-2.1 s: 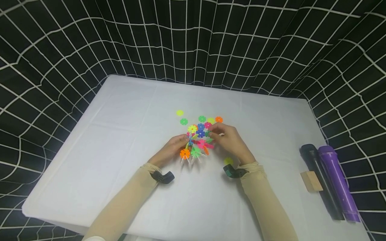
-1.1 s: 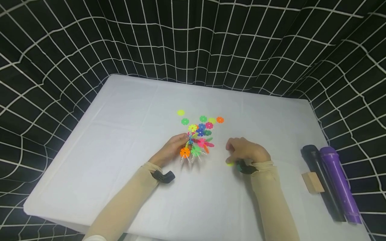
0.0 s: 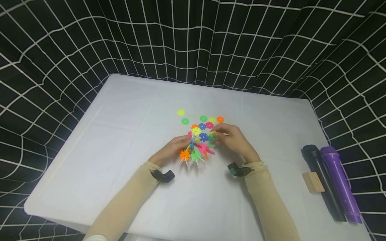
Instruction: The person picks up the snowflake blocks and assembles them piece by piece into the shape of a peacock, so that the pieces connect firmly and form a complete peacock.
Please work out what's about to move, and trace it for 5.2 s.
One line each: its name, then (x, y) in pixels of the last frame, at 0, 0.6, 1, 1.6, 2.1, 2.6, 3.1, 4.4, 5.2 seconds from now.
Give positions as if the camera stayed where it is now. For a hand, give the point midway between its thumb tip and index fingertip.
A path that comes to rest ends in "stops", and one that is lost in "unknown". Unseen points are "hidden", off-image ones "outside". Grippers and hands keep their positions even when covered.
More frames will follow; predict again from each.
green snowflake block: hidden hidden hidden (250, 153) (250, 153) (240, 146) (238, 141) (207, 136) (208, 136)
right hand: (217, 134) (216, 135) (216, 135) (212, 137) (235, 140) (233, 134) (238, 142) (210, 133) (211, 132)

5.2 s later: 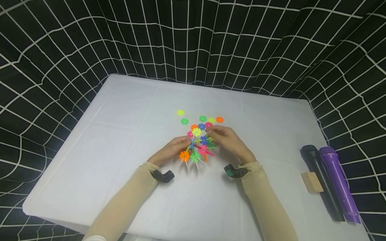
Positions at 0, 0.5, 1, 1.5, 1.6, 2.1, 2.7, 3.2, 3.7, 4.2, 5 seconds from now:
large multicolored snowflake block assembly: (197, 147) (197, 147) (198, 144) (200, 141) (199, 138) (197, 139) (190, 151) (191, 153) (192, 153) (194, 153) (195, 155)
pink snowflake block: (209, 125) (209, 125) (209, 125) (209, 125) (209, 125) (209, 124) (209, 127) (205, 135) (205, 137) (204, 135) (206, 139)
right hand: (210, 132) (212, 131) (213, 127) (221, 127) (218, 127) (216, 127) (214, 127) (211, 135) (210, 138) (209, 136) (214, 136)

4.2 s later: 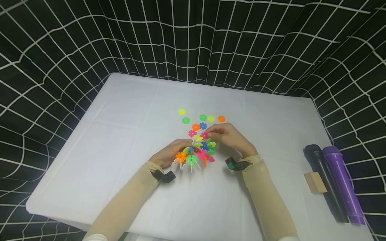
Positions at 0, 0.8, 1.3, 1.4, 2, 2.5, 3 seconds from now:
pink snowflake block: (204, 135) (207, 139) (209, 143) (209, 143) (209, 142) (210, 142) (212, 139)
left hand: (197, 145) (198, 150) (196, 153) (197, 153) (198, 152) stops

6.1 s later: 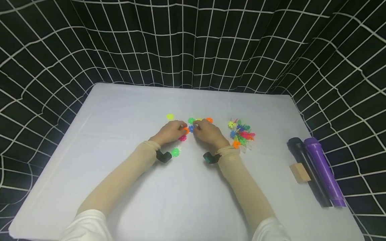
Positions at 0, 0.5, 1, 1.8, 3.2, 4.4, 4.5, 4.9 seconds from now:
orange snowflake block: (186, 131) (184, 131) (180, 126) stops
blue snowflake block: (191, 129) (191, 130) (189, 127) (186, 125) (182, 122) stops
pink snowflake block: (183, 138) (183, 138) (183, 138) (183, 138) (184, 137) (184, 131) stops
left hand: (190, 128) (187, 131) (183, 128) (181, 128) stops
right hand: (197, 127) (197, 131) (192, 129) (191, 125) (189, 138) (188, 134) stops

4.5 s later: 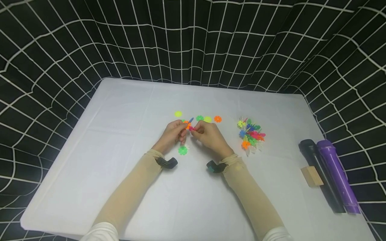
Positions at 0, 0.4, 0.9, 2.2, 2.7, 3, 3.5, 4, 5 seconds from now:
green snowflake block: (183, 151) (183, 151) (183, 151) (183, 151) (184, 147) (190, 138) (194, 130) stops
right hand: (196, 133) (197, 133) (197, 134) (193, 134) (188, 147) (194, 140) (198, 133) stops

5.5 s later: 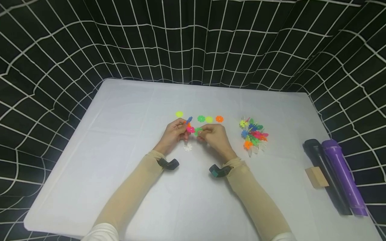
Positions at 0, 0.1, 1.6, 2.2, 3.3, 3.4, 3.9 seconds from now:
orange snowflake block: (188, 126) (188, 126) (183, 119) (185, 121) stops
blue snowflake block: (189, 120) (189, 119) (184, 114) (186, 115) (191, 118) stops
pink snowflake block: (191, 130) (191, 130) (189, 121) (190, 123) (191, 126) stops
green snowflake block: (198, 131) (198, 131) (196, 120) (197, 121) (197, 127) stops
white snowflake block: (188, 147) (188, 147) (196, 126) (197, 126) (194, 132) stops
right hand: (202, 132) (203, 132) (201, 134) (201, 133) (213, 129) (227, 125) (253, 131)

